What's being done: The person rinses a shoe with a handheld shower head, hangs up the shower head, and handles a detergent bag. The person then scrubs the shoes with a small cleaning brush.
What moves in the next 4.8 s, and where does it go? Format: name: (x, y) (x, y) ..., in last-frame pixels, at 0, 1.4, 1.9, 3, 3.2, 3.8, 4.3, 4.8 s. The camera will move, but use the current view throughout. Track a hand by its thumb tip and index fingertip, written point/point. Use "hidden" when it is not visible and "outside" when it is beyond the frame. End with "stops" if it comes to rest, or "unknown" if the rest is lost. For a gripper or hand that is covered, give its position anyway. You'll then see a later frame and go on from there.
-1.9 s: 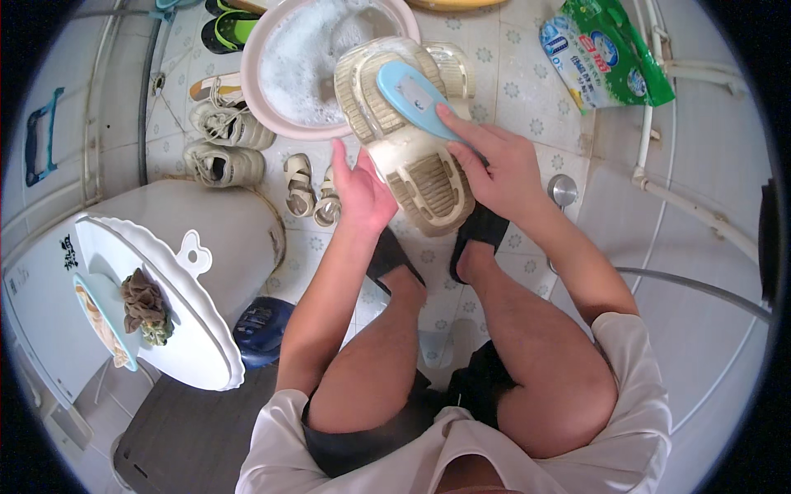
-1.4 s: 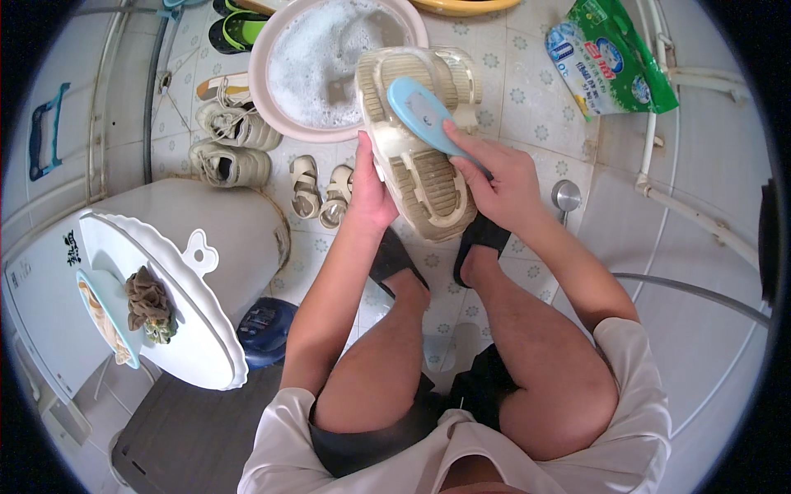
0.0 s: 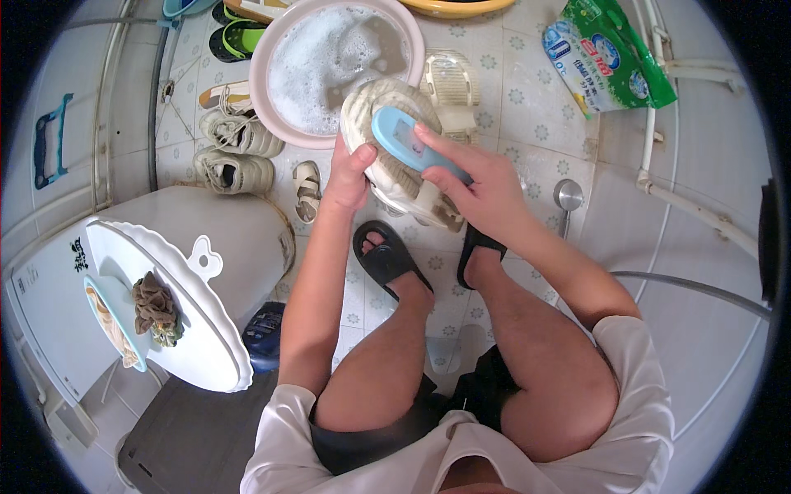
white sneaker with beige sole: (402, 154) (403, 172) (407, 175) (412, 174) (413, 176) (418, 176) (410, 172) (415, 164)
light blue scrub brush: (414, 143) (388, 127) (384, 127) (395, 106) (379, 117) (410, 80) (417, 94) (406, 99)
left hand: (369, 147)/(371, 103) (399, 170)/(375, 112) (400, 168)/(379, 112) (408, 171)/(390, 108) (407, 173)/(389, 114) (405, 168)/(395, 109) (382, 155)/(376, 101) (394, 149)/(372, 97)
right hand: (425, 179)/(422, 126) (409, 146)/(403, 111) (412, 146)/(404, 110) (410, 137)/(404, 103) (405, 135)/(399, 101) (417, 113)/(413, 87) (420, 134)/(414, 96) (414, 129)/(411, 89)

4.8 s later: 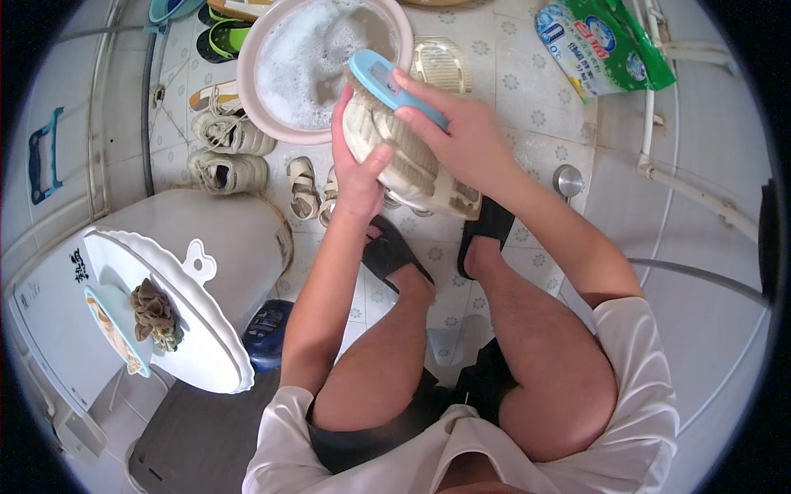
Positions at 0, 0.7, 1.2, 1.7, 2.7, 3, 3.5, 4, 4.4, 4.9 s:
white sneaker with beige sole: (405, 156) (386, 156) (382, 155) (396, 158) (380, 149) (400, 162) (408, 174) (406, 165) (399, 153) (388, 148)
light blue scrub brush: (393, 89) (412, 118) (420, 127) (413, 109) (417, 119) (396, 95) (401, 117) (422, 110) (420, 145) (403, 149)
left hand: (382, 141)/(359, 89) (328, 137)/(336, 86) (313, 135)/(329, 87) (331, 139)/(341, 88) (314, 134)/(327, 79) (346, 143)/(352, 85) (365, 146)/(373, 91) (368, 139)/(365, 82) (352, 126)/(346, 82) (321, 124)/(337, 84)
right hand: (402, 119)/(398, 79) (436, 136)/(420, 110) (452, 146)/(431, 127) (441, 131)/(429, 111) (445, 132)/(463, 153) (432, 118)/(453, 140) (420, 132)/(445, 137) (443, 140)/(481, 135) (444, 174)/(473, 155) (428, 181)/(454, 150)

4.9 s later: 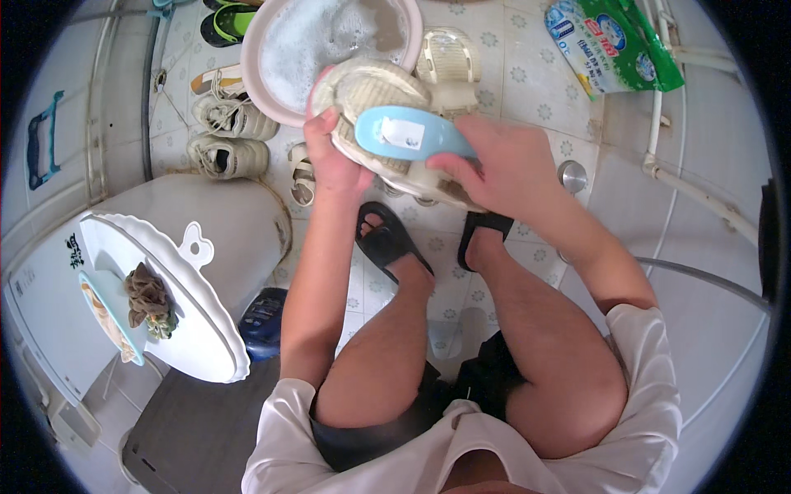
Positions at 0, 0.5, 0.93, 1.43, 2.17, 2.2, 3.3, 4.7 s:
white sneaker with beige sole: (395, 133) (377, 130) (379, 128) (401, 140) (397, 140) (392, 136) (386, 136) (400, 146)
light blue scrub brush: (412, 135) (435, 155) (436, 154) (416, 127) (411, 117) (404, 132) (427, 148) (414, 123)
left hand: (328, 106)/(345, 67) (303, 109)/(319, 65) (321, 112)/(322, 67) (357, 125)/(344, 73) (347, 125)/(339, 73) (343, 125)/(336, 73) (308, 121)/(320, 74) (346, 132)/(347, 77)
right hand: (436, 168)/(463, 138) (448, 179)/(474, 158) (446, 178)/(474, 158) (437, 161)/(464, 138) (430, 144)/(446, 129) (423, 161)/(439, 143) (447, 172)/(463, 161) (432, 139)/(460, 139)

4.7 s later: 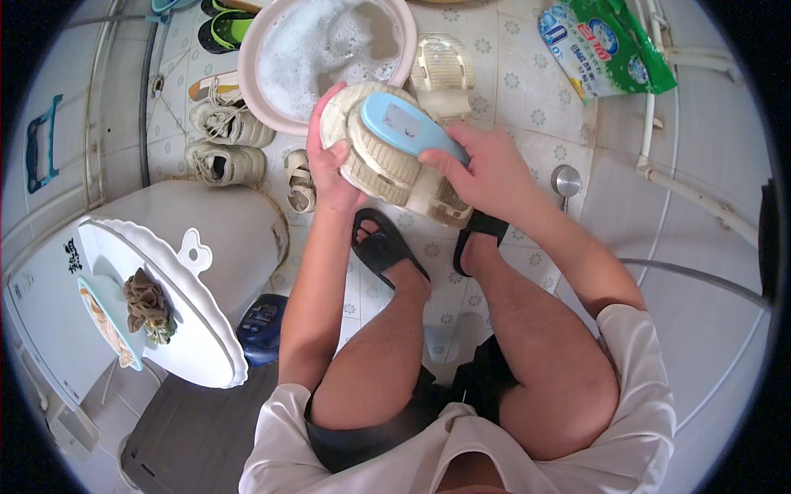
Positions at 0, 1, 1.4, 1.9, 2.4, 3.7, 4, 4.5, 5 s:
light blue scrub brush: (409, 130) (437, 89) (406, 128) (412, 104) (440, 94) (413, 135) (409, 135) (402, 151) (413, 139)
left hand: (342, 139)/(344, 84) (364, 146)/(362, 87) (371, 149)/(363, 88) (382, 148)/(369, 89) (359, 134)/(357, 83) (384, 145)/(357, 91) (373, 135)/(350, 91) (362, 119)/(345, 98) (340, 120)/(345, 96)
right hand: (427, 145)/(455, 145) (440, 117)/(466, 123) (427, 145)/(456, 146) (422, 133)/(454, 135) (446, 124)/(474, 132) (431, 158)/(449, 162) (424, 166)/(449, 163) (424, 168)/(439, 165) (428, 168)/(446, 165)

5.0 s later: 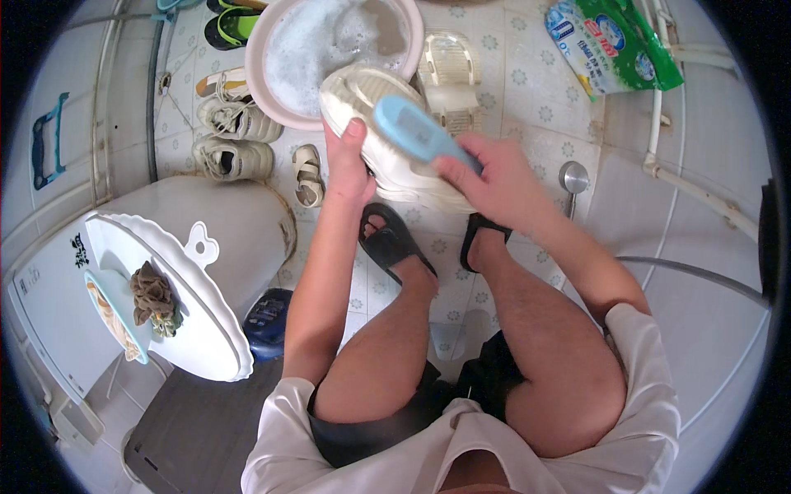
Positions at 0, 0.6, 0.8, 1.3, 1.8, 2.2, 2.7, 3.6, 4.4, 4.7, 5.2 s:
white sneaker with beige sole: (395, 141) (398, 146) (402, 150) (420, 166) (430, 181) (427, 183) (418, 177) (432, 187) (412, 180) (419, 179) (410, 175)
light blue scrub brush: (420, 135) (423, 145) (420, 147) (456, 121) (421, 164) (408, 160) (455, 132) (406, 150) (432, 142) (418, 150) (457, 130)
left hand: (347, 116)/(353, 92) (332, 120)/(362, 93) (334, 123)/(366, 93) (326, 106)/(384, 88) (348, 108)/(407, 106) (338, 111)/(399, 103) (333, 105)/(396, 96) (358, 113)/(416, 113) (330, 110)/(392, 101) (335, 110)/(392, 103) (318, 113)/(379, 96)
right hand: (435, 164)/(453, 161) (438, 173)/(458, 166) (436, 170)/(456, 155) (460, 144)/(486, 135) (447, 178)/(467, 145) (438, 176)/(457, 142) (466, 151)/(480, 126) (437, 166)/(454, 134) (444, 164)/(463, 135) (444, 171)/(458, 142) (468, 149)/(485, 128)

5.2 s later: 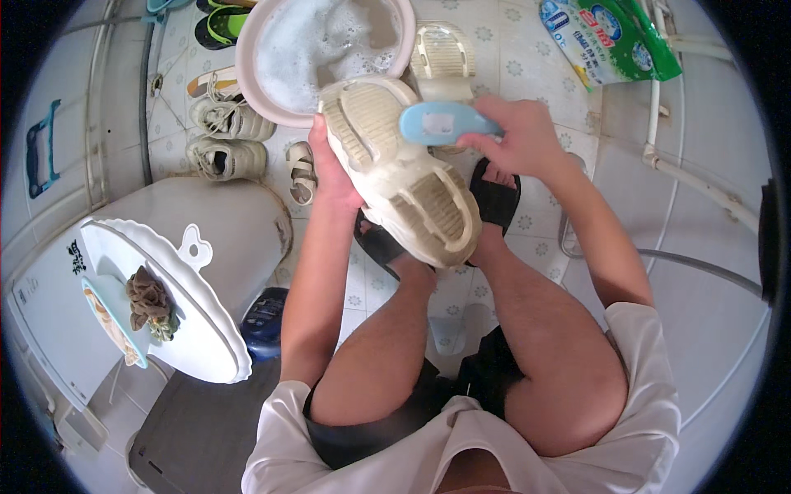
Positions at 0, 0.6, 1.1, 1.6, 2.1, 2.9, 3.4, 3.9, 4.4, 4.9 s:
white sneaker with beige sole: (400, 170) (391, 168) (395, 155) (391, 153) (393, 158) (385, 161) (396, 165) stops
light blue scrub brush: (446, 123) (413, 136) (434, 109) (406, 128) (417, 116) (392, 134) (415, 108) (408, 100) (396, 117) (410, 108)
left hand: (305, 111)/(367, 92) (286, 129)/(351, 90) (302, 139)/(356, 91) (335, 140)/(352, 103) (345, 148)/(355, 105) (335, 152)/(350, 111) (362, 155)/(358, 107) (371, 157)/(364, 96) (396, 169)/(372, 103) (413, 172)/(384, 96)
right hand: (458, 142)/(475, 120) (432, 154)/(450, 131) (443, 126)/(468, 124) (420, 149)/(442, 145) (424, 139)/(445, 138) (401, 163)/(426, 160) (419, 134)/(446, 135) (416, 123)/(441, 136) (415, 130)/(445, 132) (427, 119)/(461, 118)

